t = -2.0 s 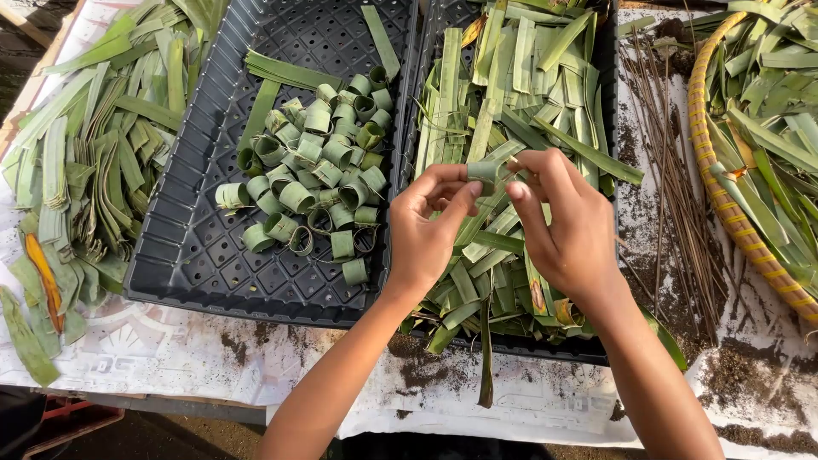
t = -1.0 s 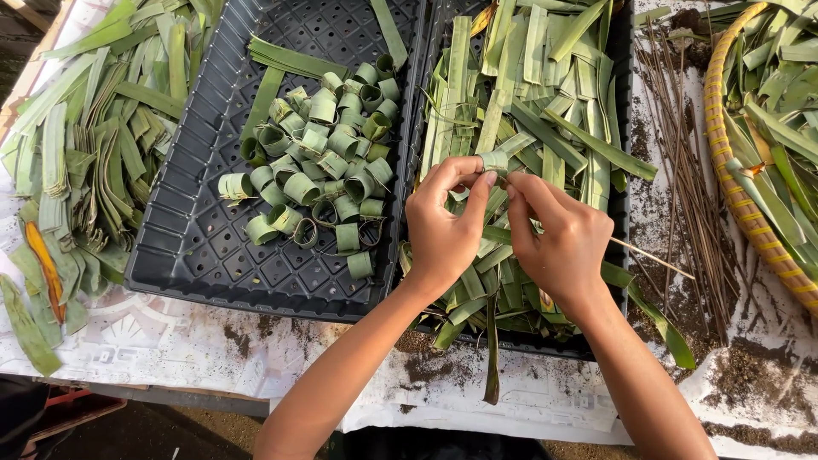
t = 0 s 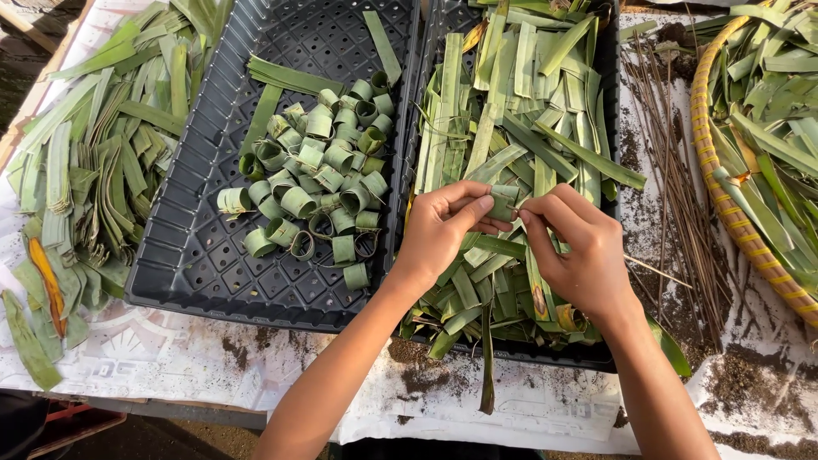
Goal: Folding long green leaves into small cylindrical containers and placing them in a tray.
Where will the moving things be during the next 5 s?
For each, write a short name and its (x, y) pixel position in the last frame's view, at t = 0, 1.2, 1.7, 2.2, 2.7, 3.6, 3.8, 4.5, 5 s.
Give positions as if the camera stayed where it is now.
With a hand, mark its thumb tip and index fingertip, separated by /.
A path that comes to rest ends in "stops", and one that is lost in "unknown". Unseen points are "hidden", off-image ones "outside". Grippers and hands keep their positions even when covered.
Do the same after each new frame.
green leaf strip rolled into a ring: (504, 202) (502, 212) (513, 224) (491, 209) (473, 187) (403, 190) (356, 172) hidden hidden
thin wooden stick: (629, 258) (609, 266) (631, 239) (654, 212) (595, 269) (590, 224) (575, 231) (587, 173) (587, 173)
left hand: (490, 199)/(504, 196) (497, 218)/(505, 221) (504, 230)/(509, 234) (491, 216)/(494, 225) (472, 201)/(478, 205) (409, 199)/(398, 183) (354, 181)/(352, 165) (451, 165)/(444, 149) (467, 146)/(449, 166)
right hand: (529, 206)/(521, 218) (514, 219)/(511, 233) (510, 235)/(533, 236) (556, 208)/(532, 226) (512, 216)/(503, 222) (495, 234)/(499, 217) (481, 239)/(484, 216) (482, 139)/(482, 106) (478, 115)/(510, 74)

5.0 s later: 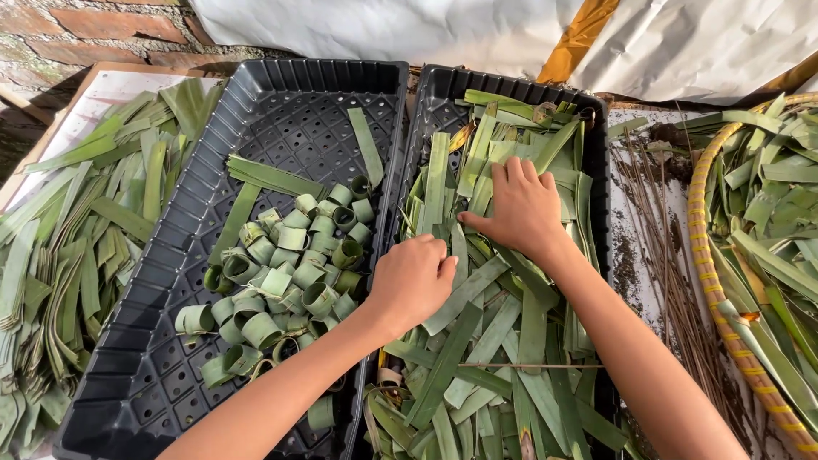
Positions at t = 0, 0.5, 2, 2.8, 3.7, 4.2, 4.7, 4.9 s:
green leaf strip: hidden (468, 181) (479, 318) (493, 308) (480, 313) (499, 312) stops
left hand: (450, 259)/(430, 283) (460, 226)/(460, 226) (481, 308)/(495, 317) (482, 313)/(489, 315) (470, 301)/(488, 284) (478, 313)/(498, 291) (480, 317)/(506, 298) (475, 311)/(481, 298)
right hand: (464, 215)/(497, 174) (501, 184)/(490, 201) (515, 275)/(495, 278) (514, 304)/(507, 279) (479, 356)/(478, 326) (491, 325)/(509, 332) (494, 321)/(511, 341) (502, 318)/(517, 344)

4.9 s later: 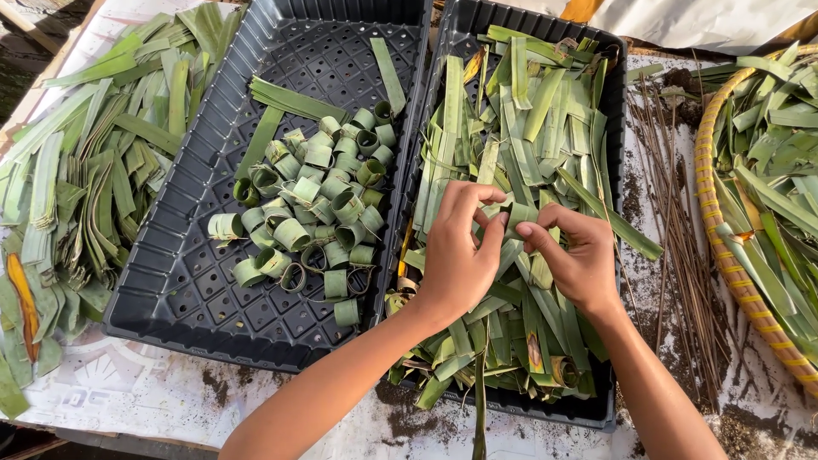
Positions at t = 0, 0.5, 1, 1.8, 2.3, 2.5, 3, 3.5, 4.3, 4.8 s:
thin wooden stick: hidden hidden hidden hidden (618, 287) (615, 279) (617, 285) (616, 291) (638, 282) (625, 291)
green leaf strip: (521, 217) (519, 215) (512, 213) (524, 209) (503, 203) (501, 204) (498, 203) (501, 205) (510, 218) (501, 234)
left hand: (495, 214)/(502, 201) (506, 225)/(510, 226) (505, 219)/(506, 215) (516, 221)/(517, 214) (497, 215)/(500, 214) (494, 214)/(495, 212) (492, 215)/(491, 216) (492, 218)/(493, 219) (492, 218)/(508, 221) (483, 228)/(502, 231)
right hand: (519, 223)/(531, 248) (527, 217)/(525, 230) (592, 199)/(581, 209) (527, 217)/(532, 223) (531, 220)/(517, 226) (527, 223)/(515, 226) (526, 224)/(510, 234) (526, 231)/(506, 234) (528, 229)/(520, 249) (518, 240)/(514, 265)

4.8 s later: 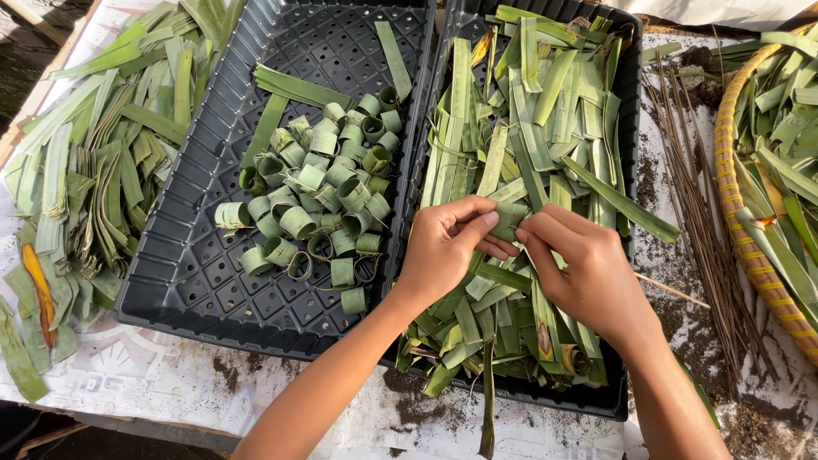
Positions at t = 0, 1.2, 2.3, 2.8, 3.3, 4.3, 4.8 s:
thin wooden stick: (639, 277) (646, 285) (643, 256) (673, 267) (650, 282) (613, 262) (608, 262)
green leaf strip: (510, 220) (515, 213) (480, 198) (503, 217) (487, 201) (425, 206) (333, 140)
left hand: (492, 214)/(511, 217) (503, 222)/(517, 217) (485, 206)/(469, 224) (502, 225)/(487, 233) (493, 209)/(479, 228) (427, 207)/(429, 207) (328, 144)/(328, 138)
right hand: (528, 226)/(524, 251) (528, 217)/(527, 230) (520, 225)/(521, 225) (537, 241)/(548, 250) (549, 217)/(530, 236) (498, 248)/(498, 249) (474, 231)/(475, 232)

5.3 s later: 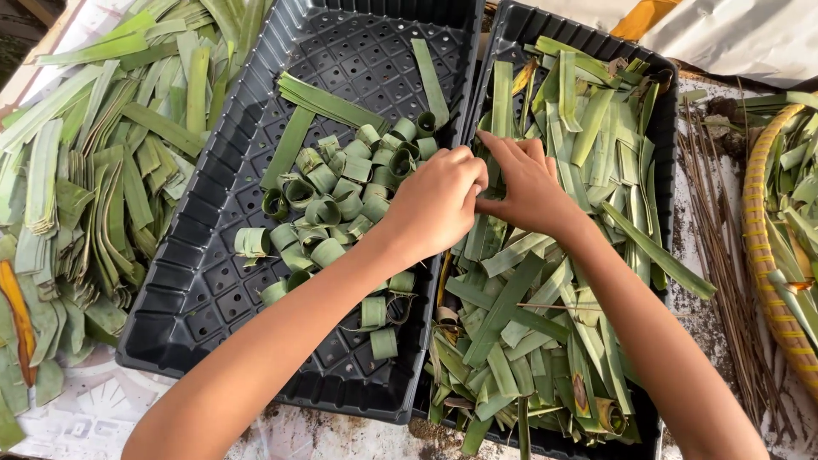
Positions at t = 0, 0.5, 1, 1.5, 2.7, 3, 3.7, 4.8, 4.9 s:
dark green leaf strip: hidden (516, 191) (559, 227) (564, 253) (550, 291) (535, 287) (537, 301) (550, 281) (554, 279)
left hand: (471, 186)/(475, 193) (496, 184)/(499, 188) (544, 245)/(540, 244) (546, 272)/(524, 272) (534, 269)/(545, 258) (522, 264)/(530, 258) (520, 271)/(544, 271) (522, 282)/(552, 256) (524, 280)/(549, 253)
right hand: (463, 205)/(480, 140) (541, 174)/(536, 170) (611, 219)/(612, 192) (603, 243)/(615, 226) (587, 275)/(564, 281) (564, 290)/(547, 295) (558, 285)/(548, 280) (547, 286)/(555, 298) (554, 282)/(562, 299)

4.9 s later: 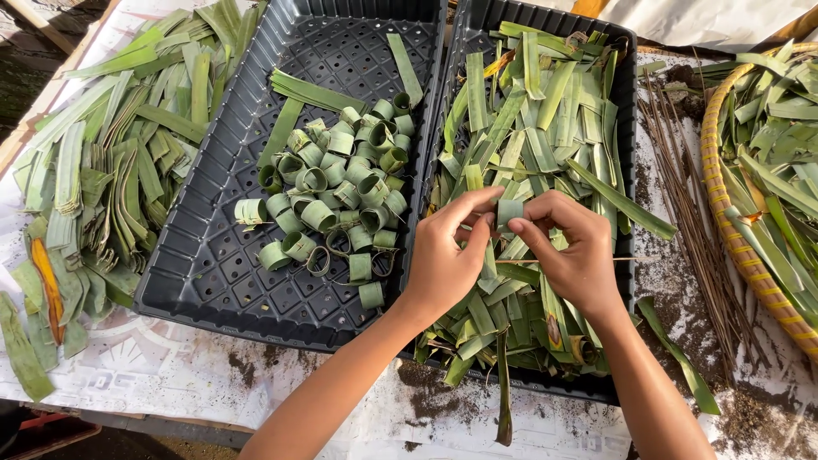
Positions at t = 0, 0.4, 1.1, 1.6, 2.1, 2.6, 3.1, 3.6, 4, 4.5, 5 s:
thin wooden stick: (566, 261) (566, 261) (580, 242) (619, 265) (613, 287) (608, 292) (620, 278) (618, 280) (609, 264) (610, 269) hidden
dark green leaf strip: (510, 212) (517, 209) (489, 198) (495, 202) (493, 207) (503, 215) (496, 222) (498, 234) (495, 220) (495, 219) (506, 240)
left hand: (484, 216)/(502, 188) (508, 225)/(508, 217) (479, 210)/(483, 209) (489, 211)/(491, 210) (489, 215)/(491, 219) (498, 224)/(504, 226) (482, 221)/(496, 218) (488, 232)/(502, 228) (493, 232)/(503, 221) (490, 229)/(501, 223) (499, 248)/(510, 248)
right hand: (511, 216)/(519, 231) (520, 214)/(522, 230) (518, 232)/(521, 241) (515, 221)/(501, 232) (515, 226)/(504, 235) (519, 231)/(515, 252) (521, 230)/(514, 246) (513, 232)/(516, 257) (513, 230)/(512, 246) (508, 230)/(507, 249) (509, 251)/(525, 251)

